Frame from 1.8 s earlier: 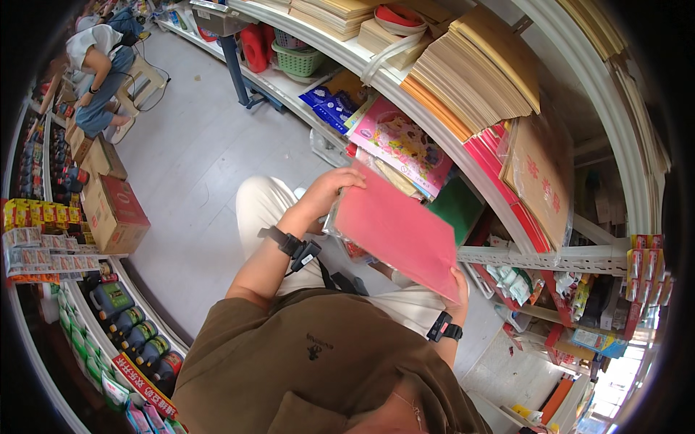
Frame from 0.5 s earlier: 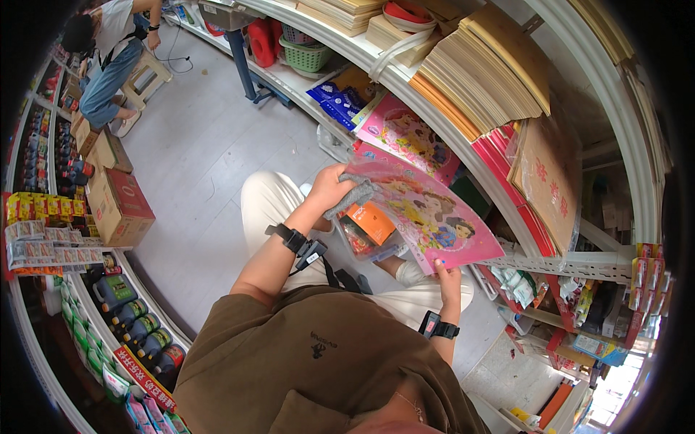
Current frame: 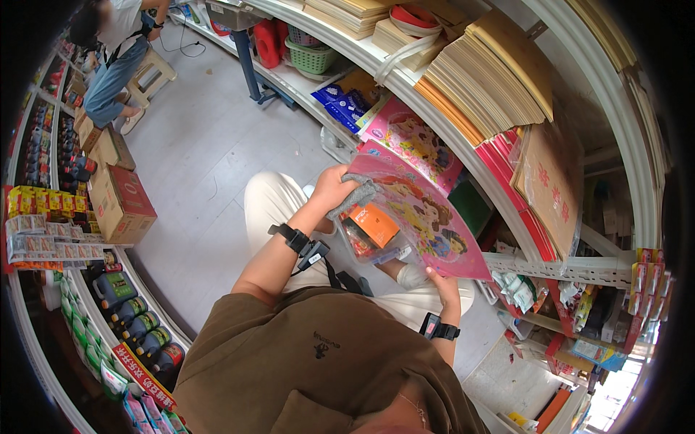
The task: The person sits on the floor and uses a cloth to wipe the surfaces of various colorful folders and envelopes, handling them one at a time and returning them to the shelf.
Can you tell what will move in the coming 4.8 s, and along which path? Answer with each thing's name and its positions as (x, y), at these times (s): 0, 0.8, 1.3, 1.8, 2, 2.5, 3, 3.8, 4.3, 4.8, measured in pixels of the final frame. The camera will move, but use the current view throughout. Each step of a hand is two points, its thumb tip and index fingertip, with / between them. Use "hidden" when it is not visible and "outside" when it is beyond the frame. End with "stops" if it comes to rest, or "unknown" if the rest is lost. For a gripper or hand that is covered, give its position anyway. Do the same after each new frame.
pink princess-print folder: (419, 213) (400, 214) (396, 218) (385, 221) (406, 214) (390, 224) (429, 203) (430, 157) stops
gray cloth: (356, 194) (373, 187) (416, 223) (416, 230) (420, 245) (414, 231) (385, 215) (348, 199) (343, 206) (352, 208)
green paper pack with pale blue header: (469, 204) (469, 204) (469, 204) (469, 204) (469, 204) (469, 204) (469, 204) (469, 204) (501, 236) (500, 239)
left hand: (358, 183)/(359, 173) (374, 184)/(369, 159) (397, 250)/(419, 234) (396, 247)/(421, 237) (397, 256)/(423, 251) (395, 244)/(419, 234) (367, 222)/(392, 213) (336, 210)/(354, 197) (330, 218)/(349, 204) (341, 219)/(359, 206)
right hand: (429, 268)/(435, 258) (425, 264)/(426, 256) (428, 273)/(428, 262) (423, 271)/(420, 259) (429, 269)/(427, 257) (418, 273)/(414, 260) (436, 254)/(436, 245) (440, 204)/(435, 203) (438, 232)/(429, 235) (436, 240)/(430, 239)

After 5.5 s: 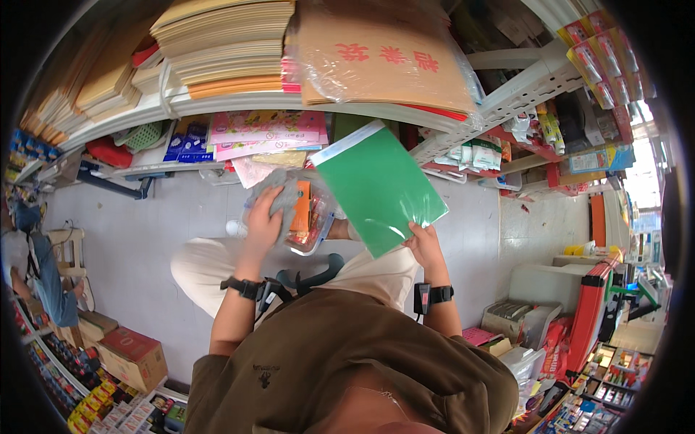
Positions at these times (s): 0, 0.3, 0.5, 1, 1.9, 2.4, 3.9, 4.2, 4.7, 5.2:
gray cloth: (274, 195) (343, 198) (299, 175) (350, 217) (260, 167) (323, 214) (227, 199) (311, 185) (242, 179) (310, 201)
green paper pack with pale blue header: (379, 189) (301, 220) (293, 230) (284, 208) (282, 226) (285, 203) (297, 198) (269, 223) (288, 207) (291, 189)
left hand: (278, 211)/(280, 189) (332, 223)/(348, 198) (296, 204)/(303, 174) (330, 242)/(353, 223) (259, 191)/(266, 164) (306, 238)/(328, 218) (228, 197)/(212, 186) (314, 208)/(314, 181) (242, 198)/(240, 173) (291, 225)/(314, 205)
right hand: (411, 222)/(407, 214) (367, 235)/(360, 229) (362, 231)/(355, 226) (362, 213)/(356, 200) (354, 218)/(345, 209) (359, 205)/(352, 194) (344, 217)/(342, 208) (332, 227)/(327, 219) (348, 218)/(342, 207) (350, 210)/(344, 199)

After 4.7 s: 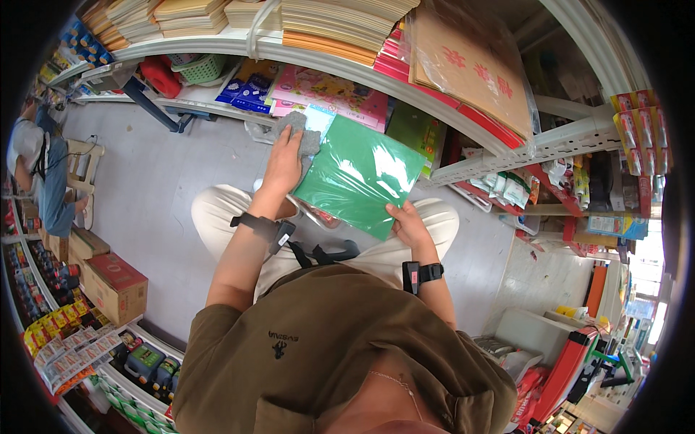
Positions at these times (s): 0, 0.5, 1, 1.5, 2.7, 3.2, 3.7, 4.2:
gray cloth: (300, 137) (360, 177) (385, 186) (313, 148) (311, 180) (306, 184) (304, 184) (312, 180)
green paper pack with pale blue header: (350, 171) (356, 156) (332, 170) (353, 171) (361, 106) stops
lime green and red cardstock pack: (417, 132) (417, 132) (417, 132) (417, 132) (417, 132) (426, 148) (413, 158) (437, 153)
left hand: (293, 155)/(300, 131) (335, 194)/(363, 182) (365, 206)/(390, 193) (304, 166)/(318, 147) (304, 193)/(315, 175) (297, 198)/(309, 180) (295, 199)/(308, 181) (304, 194)/(317, 176)
right hand: (388, 205)/(384, 193) (391, 198)/(388, 187) (376, 200)/(372, 192) (391, 204)/(387, 193) (407, 160)/(411, 157) (411, 173)/(420, 172) (409, 184)/(410, 187) (409, 181)/(405, 181)

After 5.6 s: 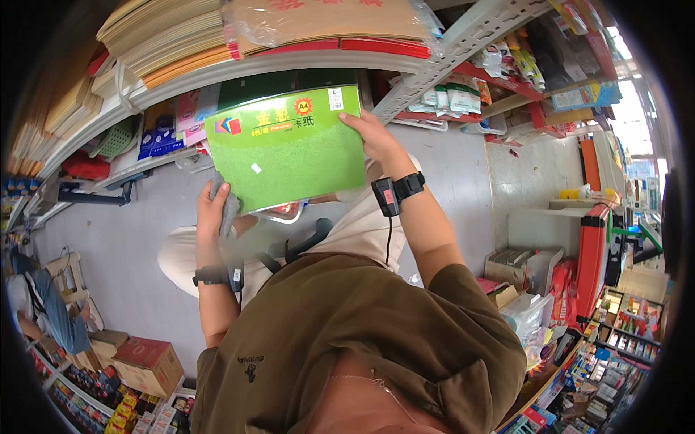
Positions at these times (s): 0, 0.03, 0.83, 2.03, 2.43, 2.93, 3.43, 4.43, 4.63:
gray cloth: (225, 206) (222, 204) (196, 182) (207, 156) (310, 140) (274, 154) (217, 158) hidden hidden
lime green and red cardstock pack: (289, 150) (284, 149) (272, 169) (276, 173) (254, 174) (272, 155) (275, 180) (273, 187) (280, 176)
left hand: (227, 187)/(227, 182) (222, 185)/(223, 180) (200, 178)/(189, 164) (219, 177)/(219, 148) (298, 181)/(318, 157) (271, 189)/(286, 164) (229, 177)/(230, 151) (220, 188)/(214, 166) (227, 189)/(229, 180)
right hand: (342, 120)/(333, 116) (337, 120)/(329, 115) (325, 168)/(318, 154) (340, 165)/(331, 150) (330, 163)/(322, 146) (344, 150)/(337, 136) (339, 167)/(329, 154) (351, 156)/(340, 159) (346, 146)/(332, 157)

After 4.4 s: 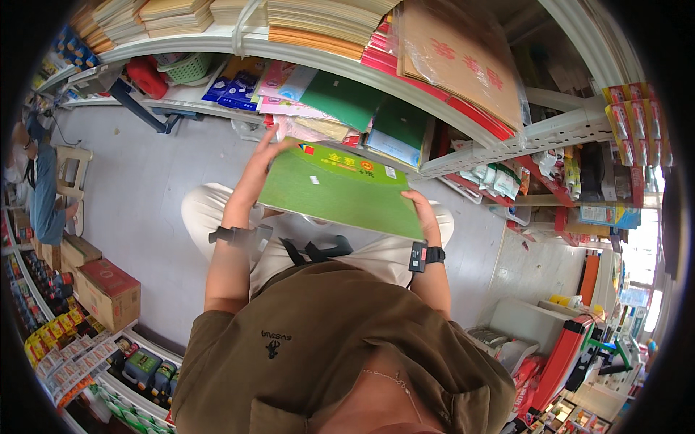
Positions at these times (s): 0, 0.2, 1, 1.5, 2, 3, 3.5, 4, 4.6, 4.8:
gray cloth: hidden hidden (288, 141) (299, 142) (310, 153) (246, 165) (243, 168) (241, 166) (258, 164) (264, 165)
lime green and red cardstock pack: (339, 189) (346, 182) (332, 175) (348, 180) (359, 159) (310, 187) (301, 186) stops
green paper pack with pale blue header: (397, 130) (397, 130) (397, 130) (397, 130) (397, 130) (397, 130) (397, 130) (407, 151) (430, 145) (441, 143)
left hand: (283, 165)/(287, 143) (288, 169)/(292, 163) (296, 146)/(283, 124) (304, 164)/(316, 144) (300, 177)/(321, 162) (248, 175)/(254, 155) (241, 174)/(249, 154) (239, 173)/(245, 153) (257, 171)/(265, 151) (262, 171)/(272, 151)
right hand: (406, 192)/(394, 190) (404, 183)/(388, 186) (370, 196)/(367, 180) (390, 201)/(385, 187) (396, 192)/(393, 178) (357, 191)/(352, 190) (394, 165)/(390, 168) (391, 164)/(382, 170) (400, 162)/(402, 160) (412, 162)/(414, 160)

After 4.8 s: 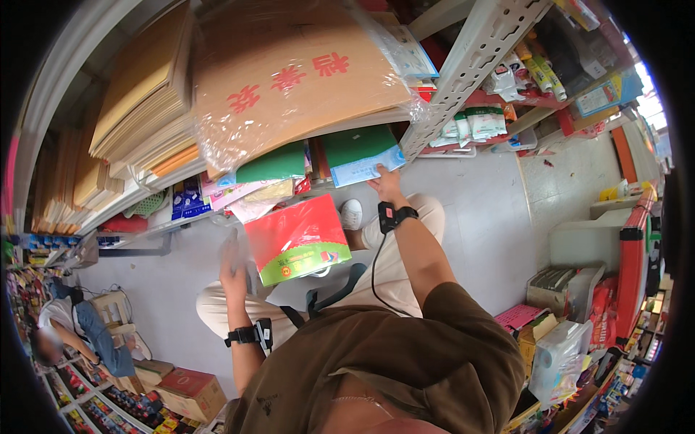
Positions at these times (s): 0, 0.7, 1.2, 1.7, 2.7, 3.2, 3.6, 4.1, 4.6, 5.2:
gray cloth: (238, 258) (287, 217) (257, 218) (285, 215) (258, 219) (327, 232) (237, 245) (237, 250) (238, 254) (242, 247)
green paper pack with pale blue header: (363, 155) (264, 292) (249, 305) (263, 291) (248, 305) (220, 299) (267, 281) (262, 303) (256, 228) (274, 236)
left hand: (240, 263)/(236, 244) (293, 225)/(287, 204) (272, 225)/(262, 201) (297, 230)/(291, 204) (270, 239)/(270, 215) (317, 264)/(336, 243) (236, 252)/(229, 229) (233, 244)/(213, 227) (225, 243)/(227, 241) (232, 235)/(222, 229)
right hand: (377, 166)/(379, 161) (393, 216)/(390, 210) (363, 217)/(357, 209) (353, 205)/(347, 199) (358, 229)/(353, 220) (350, 215)/(345, 207) (368, 221)/(362, 213) (354, 230)/(341, 228) (369, 210)/(354, 213) (348, 227)/(343, 217)

